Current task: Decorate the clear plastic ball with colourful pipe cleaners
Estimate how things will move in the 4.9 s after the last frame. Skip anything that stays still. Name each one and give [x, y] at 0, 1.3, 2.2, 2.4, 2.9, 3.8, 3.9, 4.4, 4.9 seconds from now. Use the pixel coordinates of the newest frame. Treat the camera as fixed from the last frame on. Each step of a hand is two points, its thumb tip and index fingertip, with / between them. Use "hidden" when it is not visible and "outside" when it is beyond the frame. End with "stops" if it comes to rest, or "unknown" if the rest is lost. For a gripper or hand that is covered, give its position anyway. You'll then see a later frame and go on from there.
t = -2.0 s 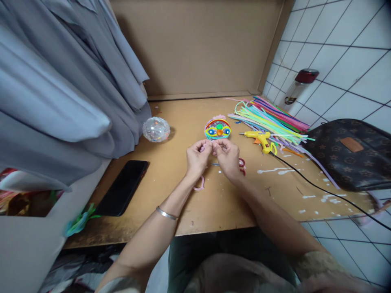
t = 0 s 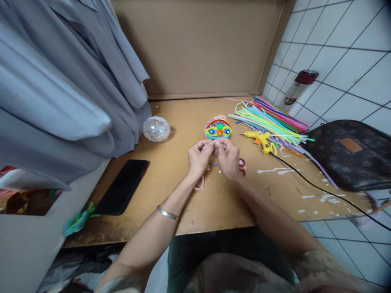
left hand: [214, 143]/[214, 147] [214, 148]/[215, 150] [214, 142]/[213, 144] [214, 142]/[212, 144] [214, 141]/[211, 144] [213, 139]/[211, 146] [213, 139]/[211, 145] [214, 140]/[211, 144] [200, 130]/[209, 139]
right hand: [216, 142]/[213, 145] [216, 146]/[215, 150] [214, 142]/[214, 145] [214, 143]/[214, 147] [214, 144]/[212, 148] [212, 144]/[211, 148] [212, 144]/[212, 148] [211, 144]/[214, 147] [223, 134]/[224, 138]

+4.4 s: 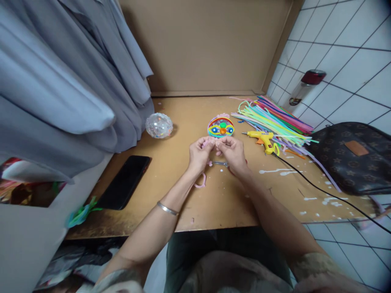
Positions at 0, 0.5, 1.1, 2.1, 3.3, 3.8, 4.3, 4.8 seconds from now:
crimped pink pipe cleaner: [214, 142] [213, 137] [211, 140] [209, 117] [208, 124] stops
left hand: [218, 138]/[215, 142] [204, 128]/[212, 137] [214, 136]/[214, 140] [207, 117]/[205, 124] [211, 136]/[205, 135] [208, 134]/[205, 132] [210, 134]/[207, 132] [211, 134]/[205, 124]
right hand: [214, 142]/[217, 146] [227, 133]/[228, 137] [224, 136]/[225, 138] [231, 109]/[230, 105] [220, 115]/[218, 116] stops

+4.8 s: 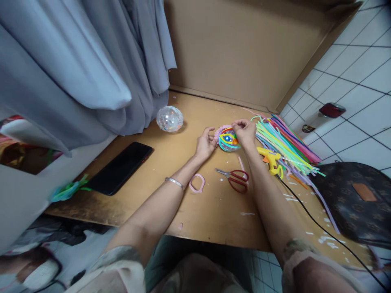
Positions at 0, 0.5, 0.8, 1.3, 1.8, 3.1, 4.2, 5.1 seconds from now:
left hand: [219, 140]/[215, 129] [217, 135]/[221, 135] [217, 135]/[219, 134] [219, 133]/[219, 131] [218, 136]/[222, 130] [219, 135]/[218, 133] unknown

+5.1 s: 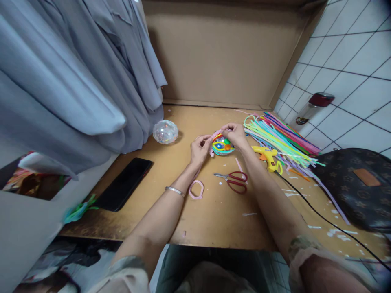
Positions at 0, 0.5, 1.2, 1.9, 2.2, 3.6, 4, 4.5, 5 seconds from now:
left hand: [212, 138]/[212, 138] [213, 144]/[211, 147] unknown

